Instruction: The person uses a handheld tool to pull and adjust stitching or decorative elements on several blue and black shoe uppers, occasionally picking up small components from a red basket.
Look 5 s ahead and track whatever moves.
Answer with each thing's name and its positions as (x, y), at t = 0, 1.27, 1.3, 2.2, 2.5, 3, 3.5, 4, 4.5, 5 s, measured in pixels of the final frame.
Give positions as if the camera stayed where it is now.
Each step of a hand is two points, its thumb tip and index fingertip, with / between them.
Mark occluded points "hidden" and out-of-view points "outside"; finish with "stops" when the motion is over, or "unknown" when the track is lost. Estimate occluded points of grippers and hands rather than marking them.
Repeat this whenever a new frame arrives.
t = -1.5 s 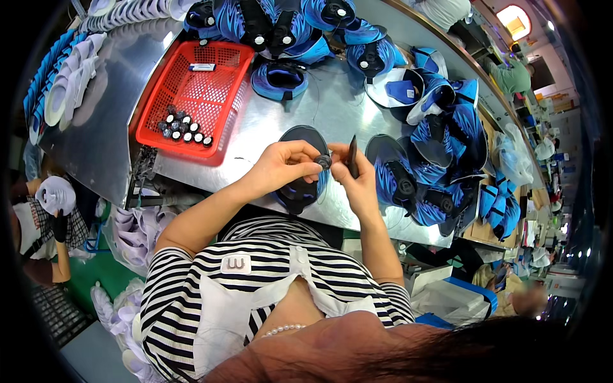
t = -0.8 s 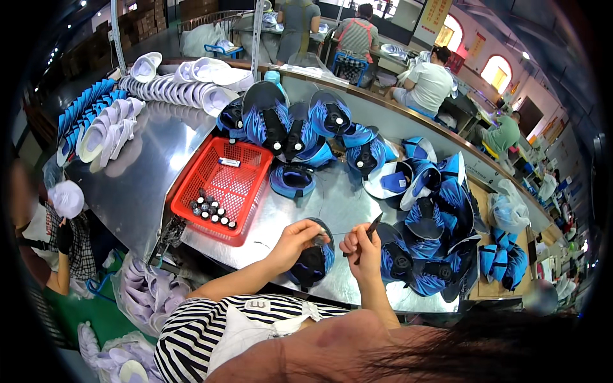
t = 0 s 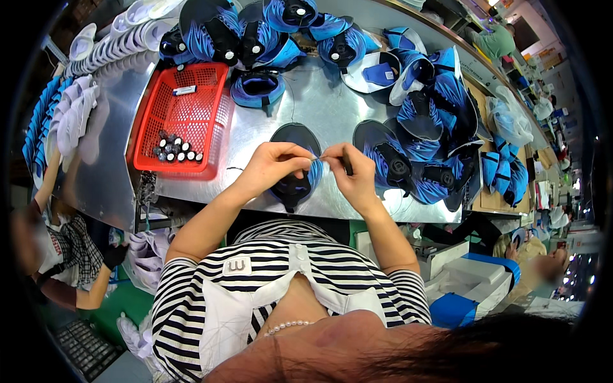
black thread snips: (347, 163) (332, 167) (333, 167) (339, 140) (339, 166) (344, 161) (329, 171) (334, 158) (413, 148) (375, 133)
blue and black shoe upper: (294, 167) (294, 167) (294, 167) (294, 167) (294, 167) (294, 167) (294, 167) (294, 167) (297, 110) outside
blue and black shoe upper: (383, 157) (383, 157) (383, 157) (383, 157) (383, 157) (383, 157) (383, 157) (383, 157) (388, 154) (300, 163)
left hand: (307, 163)/(311, 161) (311, 163)/(306, 164) (312, 162)/(308, 163) (311, 150)/(312, 145) (315, 156)/(317, 157) (306, 159)/(312, 159) (308, 157)/(308, 161) (319, 159)/(315, 165) (274, 91)/(284, 85) (284, 86)/(295, 54)
right hand: (326, 163)/(327, 155) (328, 178)/(323, 152) (328, 177)/(324, 152) (318, 144)/(317, 145) (343, 155)/(338, 148) (328, 160)/(328, 153) (327, 180)/(328, 162) (335, 170)/(334, 151) (409, 149)/(413, 140) (377, 139)/(379, 120)

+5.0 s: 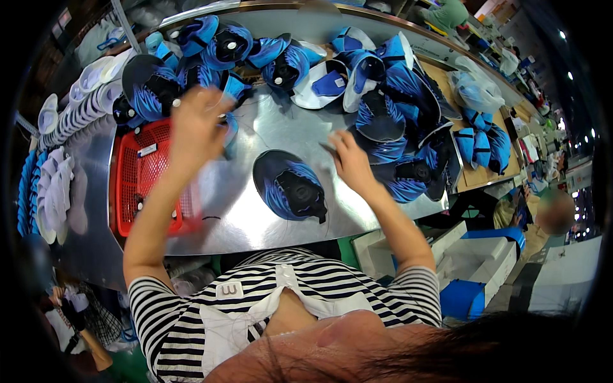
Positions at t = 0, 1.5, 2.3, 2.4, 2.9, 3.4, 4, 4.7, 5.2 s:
black thread snips: (331, 149) (302, 183) (314, 194) (312, 196) (306, 200) (294, 196) (295, 179) (307, 172) (295, 173)
small round lacing dial: hidden hidden (260, 196) (258, 198) (255, 196) (262, 207) (273, 179) (284, 178) (276, 197)
left hand: (227, 132)/(228, 97) (137, 196)/(138, 188) (259, 198)/(261, 180) (257, 199)/(259, 178) (254, 201)/(258, 181) (262, 211)/(260, 183) (250, 194)/(256, 189) (271, 198)/(265, 203) (271, 204)/(273, 197)
right hand: (336, 154)/(332, 135) (284, 193)/(283, 191) (286, 194)/(289, 194) (284, 195)/(286, 195) (281, 198)/(284, 196) (276, 207)/(277, 202) (278, 180)/(277, 179) (292, 179)/(288, 176) (279, 187)/(276, 188)

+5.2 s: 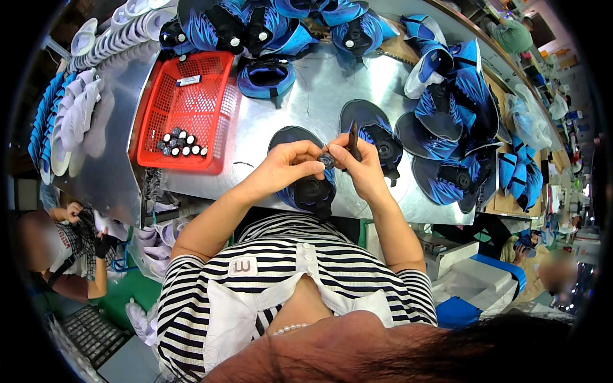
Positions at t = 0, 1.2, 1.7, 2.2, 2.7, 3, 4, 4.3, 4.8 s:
black thread snips: (352, 141) (351, 166) (341, 173) (340, 169) (365, 149) (322, 170) (355, 162) (345, 168) (352, 172)
blue and black shoe upper: (302, 170) (302, 170) (302, 170) (302, 170) (296, 190) (310, 165) stops
left hand: (320, 165)/(323, 159) (331, 169)/(336, 165) (322, 163)/(323, 163) (327, 168)/(321, 166) (307, 152)/(311, 162) (292, 135)/(303, 142) (317, 167)/(324, 166) (323, 161)/(325, 163) (330, 168)/(327, 166)
right hand: (332, 151)/(328, 151) (358, 163)/(354, 153) (346, 184)/(348, 167) (346, 181)/(343, 157) (355, 157)/(359, 148) (309, 170)/(311, 159) (334, 173)/(336, 171) (350, 176)/(356, 160) (345, 188)/(346, 154)

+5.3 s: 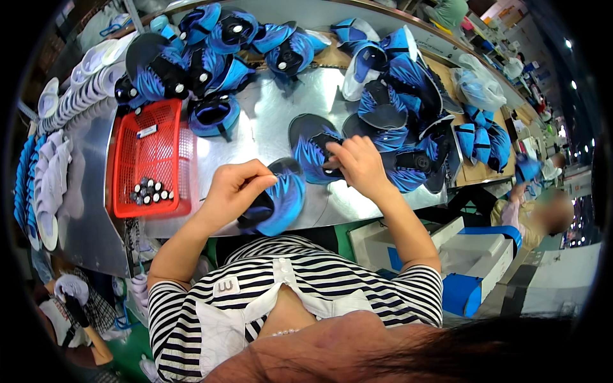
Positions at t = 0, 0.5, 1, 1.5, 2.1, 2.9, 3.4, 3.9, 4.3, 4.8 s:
black thread snips: (333, 161) (448, 89) (462, 120) (467, 152) (313, 118) (308, 168) (313, 177) (302, 187) (298, 179) (289, 159)
blue and black shoe upper: (274, 198) (276, 79) (276, 87) (301, 76) stops
blue and black shoe upper: (317, 147) (317, 147) (317, 147) (317, 147) (245, 184) (253, 185) stops
blue and black shoe upper: (413, 82) (412, 75) (399, 122) (419, 153) (338, 153) (325, 147) stops
small round lacing dial: hidden hidden hidden hidden hidden (221, 173) (260, 172) (260, 171) (268, 185) (268, 164)
left hand: (269, 177)/(267, 180) (292, 134)/(301, 105) (285, 116)/(292, 97) (304, 123)/(310, 92) (235, 212)/(250, 189) (220, 182)/(222, 165) (251, 174)/(259, 158) (253, 174)/(261, 160) (264, 190)/(265, 163) (248, 177)/(255, 172)
right hand: (339, 156)/(331, 143) (434, 84)/(434, 83) (441, 111)/(439, 109) (448, 144)/(448, 140) (318, 124)/(310, 113) (289, 170)/(285, 165) (286, 179)/(286, 177) (282, 184)/(283, 180) (274, 193)/(275, 181) (270, 165)/(272, 163)

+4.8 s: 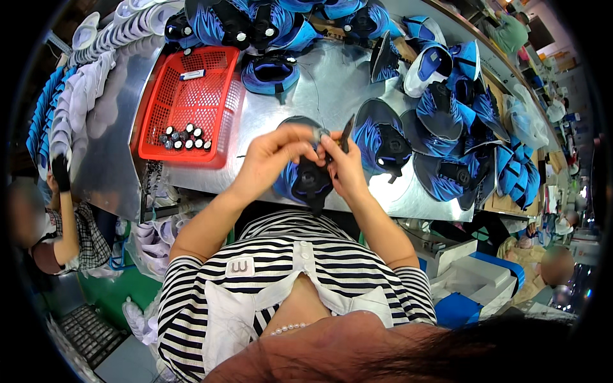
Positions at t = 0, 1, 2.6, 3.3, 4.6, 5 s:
black thread snips: (345, 137) (365, 141) (375, 174) (351, 174) (369, 140) (360, 166)
small round lacing dial: (322, 136) (339, 140) hidden (315, 175) hidden hidden
left hand: (305, 145)/(313, 142) (325, 155)/(320, 163) (335, 149)/(335, 152) (330, 158)/(330, 162) (336, 164)/(337, 158) (327, 158)/(332, 156)
right hand: (325, 138)/(325, 136) (348, 143)/(347, 142) (380, 165)/(370, 144) (351, 182)/(349, 163) (352, 143)/(345, 143) (347, 164)/(347, 154)

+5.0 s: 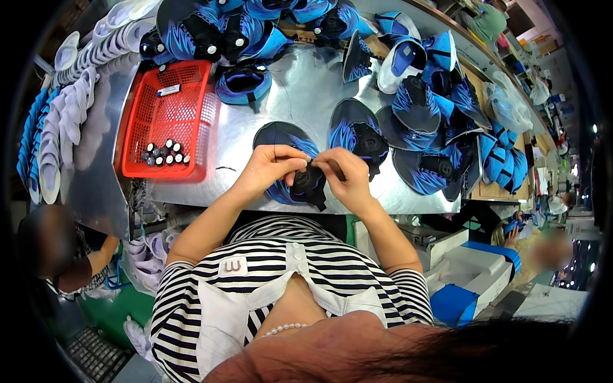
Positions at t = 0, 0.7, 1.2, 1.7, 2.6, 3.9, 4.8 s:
black thread snips: (335, 168) (331, 168) (326, 163) (357, 133) (385, 40) (295, 181) (323, 156)
blue and black shoe upper: (289, 165) (289, 165) (289, 165) (294, 192) (349, 37) stops
blue and black shoe upper: (358, 135) (358, 135) (358, 135) (358, 135) (353, 133) (283, 146) (283, 146)
blue and black shoe upper: (401, 64) (401, 64) (401, 64) (401, 64) (398, 60) (364, 117) (364, 117)
small round lacing dial: hidden hidden hidden (291, 173) (373, 87) stops
small round lacing dial: hidden hidden hidden hidden hidden (176, 124) (275, 139)
left hand: (302, 163)/(307, 161) (306, 164)/(304, 162) (312, 163)/(305, 163) (298, 134)/(300, 146) (346, 174)/(372, 153) (181, 129)/(179, 114) (269, 139)/(274, 129)
right hand: (323, 167)/(321, 157) (327, 178)/(322, 152) (328, 177)/(325, 147) (362, 129)/(363, 121) (385, 37)/(386, 32) (309, 173)/(299, 163) (298, 153)/(299, 152)

